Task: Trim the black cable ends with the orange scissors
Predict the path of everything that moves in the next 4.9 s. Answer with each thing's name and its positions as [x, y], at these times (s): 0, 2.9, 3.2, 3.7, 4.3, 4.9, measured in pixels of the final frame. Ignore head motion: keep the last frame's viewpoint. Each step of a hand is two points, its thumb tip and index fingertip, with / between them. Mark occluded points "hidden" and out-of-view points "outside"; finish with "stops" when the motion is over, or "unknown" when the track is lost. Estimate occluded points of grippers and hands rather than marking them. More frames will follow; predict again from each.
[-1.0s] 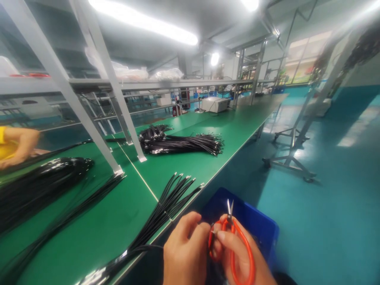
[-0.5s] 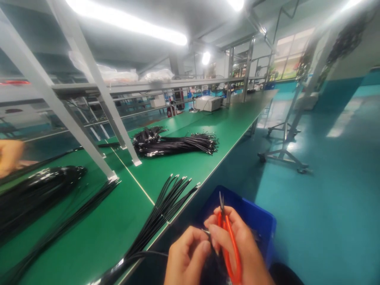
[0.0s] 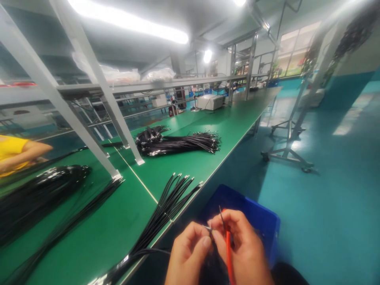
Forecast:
orange-handled scissors: [228, 244] [235, 239] [227, 228] [230, 230] [230, 229] [220, 249]
left hand: [211, 236]/[207, 245] [210, 226]/[212, 233] [213, 232]/[214, 242] [213, 234]/[213, 240] [212, 235]/[206, 236] [203, 227]/[199, 233]
right hand: [215, 228]/[218, 222] [218, 240]/[223, 230] [212, 216]/[218, 210] [214, 220]/[221, 211] [213, 220]/[219, 209] [210, 250]/[208, 239]

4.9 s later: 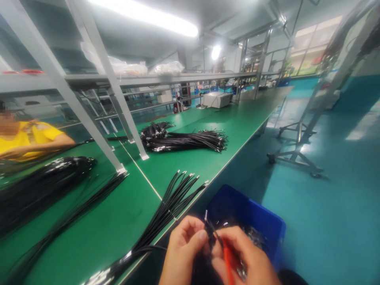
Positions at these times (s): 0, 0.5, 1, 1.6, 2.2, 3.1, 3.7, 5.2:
orange-handled scissors: [226, 253] [231, 248] [230, 254] [232, 237] [229, 245] [238, 248] [248, 257] [265, 251]
single black cable: [154, 248] [150, 248] [150, 248] [157, 248] [157, 247] [154, 246] [156, 244] [163, 238]
left hand: [208, 228]/[203, 233] [203, 234]/[201, 237] [204, 234]/[202, 238] [214, 237]/[208, 241] [210, 230]/[210, 232] [208, 230]/[208, 234] [215, 232]/[212, 232] [215, 235]/[224, 236]
right hand: [215, 252]/[213, 241] [228, 253]/[214, 257] [218, 265]/[217, 258] [213, 224]/[219, 218] [217, 243]/[216, 232] [224, 250]/[216, 252] [246, 274]/[229, 262] [246, 238]/[238, 233]

